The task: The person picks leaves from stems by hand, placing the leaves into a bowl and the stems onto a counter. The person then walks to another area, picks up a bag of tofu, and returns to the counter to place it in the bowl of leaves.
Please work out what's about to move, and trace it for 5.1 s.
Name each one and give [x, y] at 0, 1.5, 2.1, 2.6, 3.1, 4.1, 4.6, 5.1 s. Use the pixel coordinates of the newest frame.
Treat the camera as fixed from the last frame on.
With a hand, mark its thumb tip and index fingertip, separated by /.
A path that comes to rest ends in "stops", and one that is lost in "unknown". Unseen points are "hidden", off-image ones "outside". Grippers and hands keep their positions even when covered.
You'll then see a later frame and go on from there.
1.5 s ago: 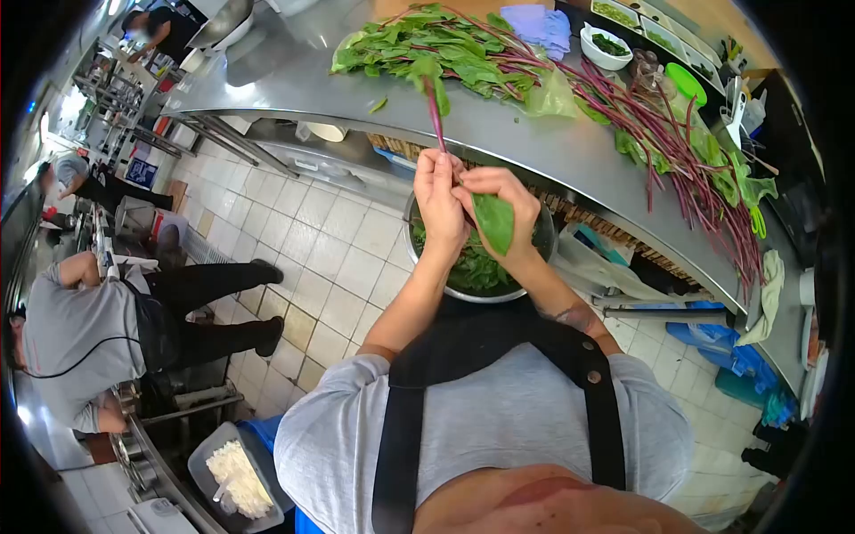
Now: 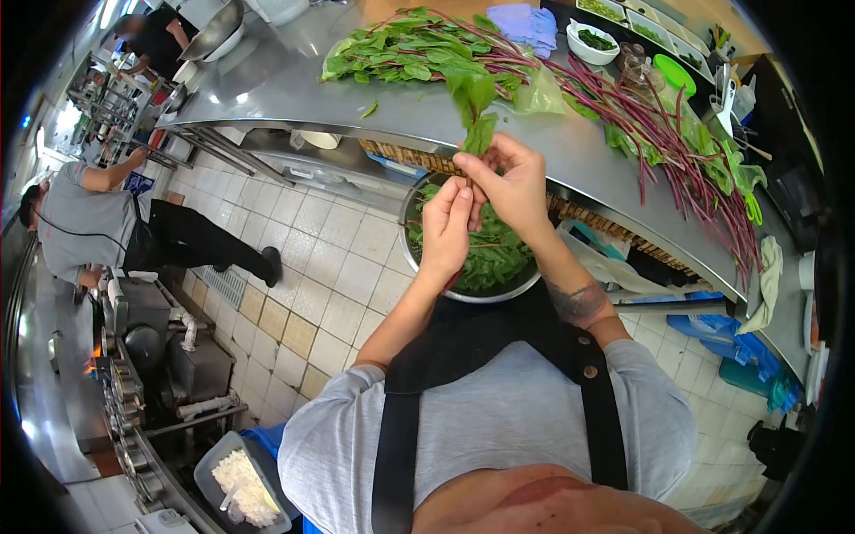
red leafy stem: [468, 167] [463, 187] [474, 117] hidden hidden hidden hidden hidden
red leafy stem: hidden hidden hidden hidden [464, 10] [408, 133] [464, 135] [426, 141]
left hand: [461, 183]/[479, 197] [462, 189]/[461, 199] [503, 81]/[498, 83] [577, 44]/[557, 25] [487, 15]/[463, 6] [427, 154]/[428, 139] [465, 171]/[459, 158] [430, 158]/[440, 153]
right hand: [457, 166]/[471, 148] [485, 176]/[483, 172] [480, 247]/[471, 221] [485, 275]/[471, 248] [483, 277]/[469, 253] [454, 215]/[463, 205] [464, 151]/[469, 142] [461, 214]/[462, 203]

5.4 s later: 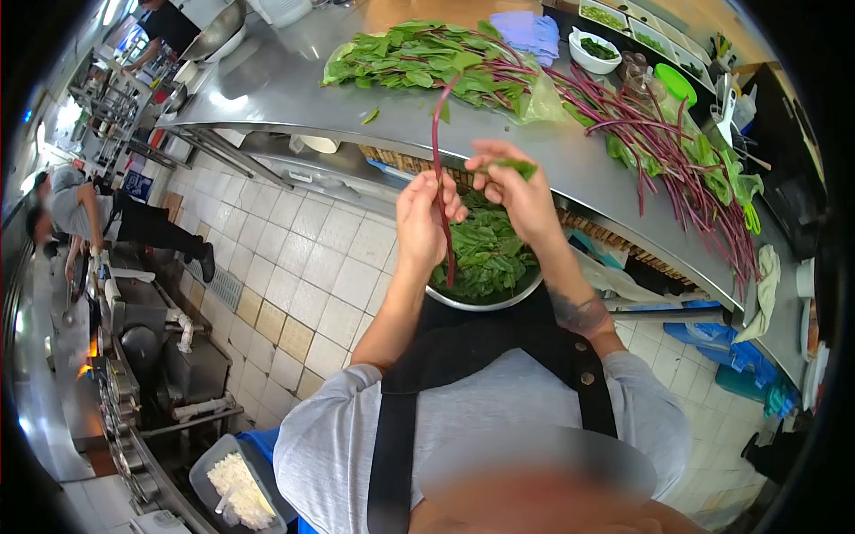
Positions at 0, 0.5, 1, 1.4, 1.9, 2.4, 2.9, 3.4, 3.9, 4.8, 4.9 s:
red leafy stem: [437, 163] [444, 161] [393, 148] [443, 175] [457, 168] [438, 177] [454, 201] [438, 203] [518, 92] hidden hidden
left hand: [430, 177]/[446, 184] [443, 174]/[444, 175] [395, 163]/[409, 167] [441, 187]/[452, 197] [457, 183]/[460, 181] [438, 176]/[438, 182] [449, 209]/[442, 210] [438, 208]/[433, 208] [623, 99]/[619, 89] [501, 22]/[481, 19] [506, 35]/[483, 30]
right hand: [489, 166]/[475, 148] [450, 174]/[458, 162] [459, 234]/[455, 211] [481, 177]/[476, 138] [464, 167]/[461, 155] [456, 218]/[460, 212] [489, 186]/[479, 161] [529, 157]/[523, 153] [479, 279]/[464, 240] [494, 271]/[474, 236] [529, 168]/[523, 157]

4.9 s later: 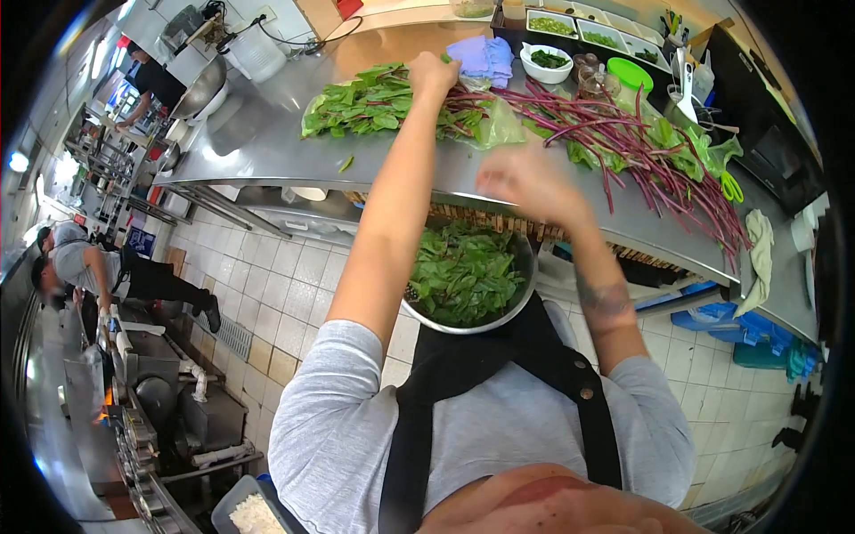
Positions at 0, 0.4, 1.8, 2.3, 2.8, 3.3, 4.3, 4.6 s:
red leafy stem: [452, 85] [461, 90] [419, 194] [401, 217] [401, 216] [437, 227] [406, 237] [422, 245]
left hand: [458, 65]/[437, 65] [451, 62]/[439, 68] [438, 232]/[430, 228] [402, 212]/[409, 213] [398, 211]/[407, 214] [439, 243]/[446, 241] [402, 239]/[409, 251] [418, 251]/[418, 256]
right hand: [488, 189]/[482, 180] [544, 94]/[544, 97] [413, 190]/[418, 183] [423, 227]/[427, 219] [450, 281]/[447, 260] [435, 212]/[432, 188] [472, 252]/[465, 234] [456, 233]/[443, 219]

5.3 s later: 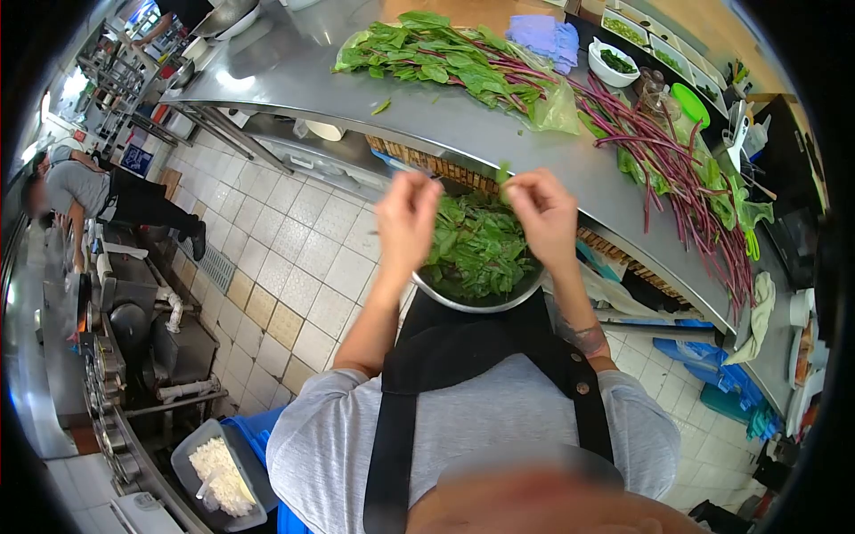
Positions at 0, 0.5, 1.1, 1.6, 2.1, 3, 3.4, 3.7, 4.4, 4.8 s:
red leafy stem: [414, 207] [367, 132] [669, 121] hidden hidden hidden hidden hidden hidden hidden
red leafy stem: hidden hidden hidden [500, 57] [420, 43] [456, 163] [458, 159] [480, 185] [466, 197] [457, 195]
left hand: [437, 186]/[429, 185] [428, 84]/[422, 80] [686, 137]/[685, 104] [494, 53]/[498, 50] [455, 72]/[466, 62] [458, 181]/[464, 171] [458, 179]/[468, 170] [475, 199]/[485, 194] [458, 191]/[466, 209] [447, 199]/[455, 222]
right hand: [511, 188]/[509, 184] [483, 268]/[483, 255] [490, 288]/[485, 274] [481, 286]/[473, 259] [490, 245]/[490, 226] [468, 236]/[462, 224] [486, 215]/[489, 201] [486, 168]/[492, 165] [469, 234]/[477, 224] [492, 189]/[486, 174]

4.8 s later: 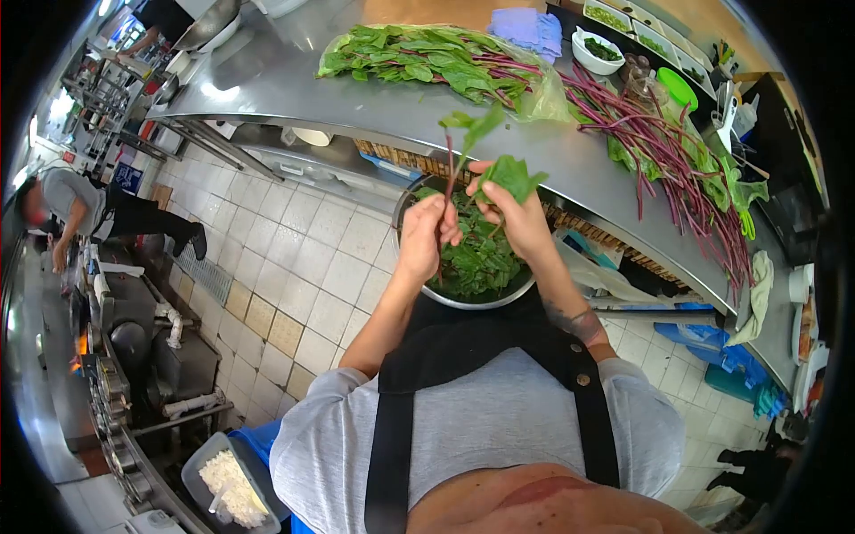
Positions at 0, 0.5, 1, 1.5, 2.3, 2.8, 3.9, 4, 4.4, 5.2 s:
red leafy stem: [448, 194] [444, 193] [440, 199] [455, 196] [467, 197] [472, 213] [625, 124] hidden hidden hidden
left hand: [438, 198]/[448, 221] [437, 184]/[448, 194] [435, 192]/[437, 215] [449, 205]/[452, 215] [470, 204]/[469, 208] [470, 222]/[468, 225] [637, 130]/[637, 106] [639, 123]/[640, 100] [664, 129]/[669, 130] [650, 84]/[646, 74]
right hand: [483, 186]/[476, 170] [460, 219]/[460, 201] [482, 186]/[487, 155] [474, 191]/[470, 177] [480, 201]/[477, 198] [481, 218]/[480, 208] [462, 286]/[460, 226] stops

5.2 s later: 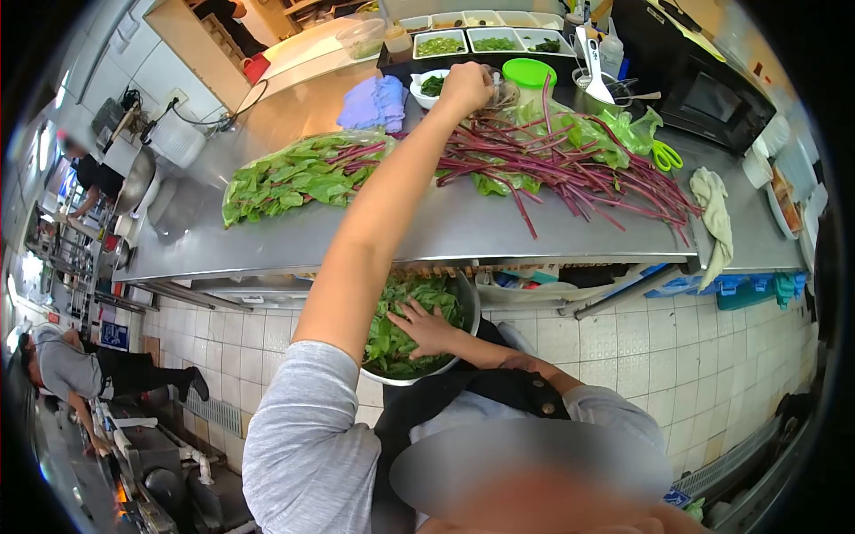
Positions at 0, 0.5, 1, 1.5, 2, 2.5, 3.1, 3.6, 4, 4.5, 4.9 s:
red leafy stem: hidden hidden hidden hidden hidden [359, 151] [296, 142] [302, 195] [315, 227] [311, 226] [325, 244]
left hand: [493, 91]/[487, 82] [498, 75]/[496, 68] [492, 83]/[492, 77] [492, 88]/[492, 83] [502, 86]/[495, 79] [352, 148]/[352, 142] [272, 132]/[272, 121] [293, 170]/[296, 162] [338, 258]/[324, 258] [283, 197]/[283, 195] [277, 197]/[275, 195]

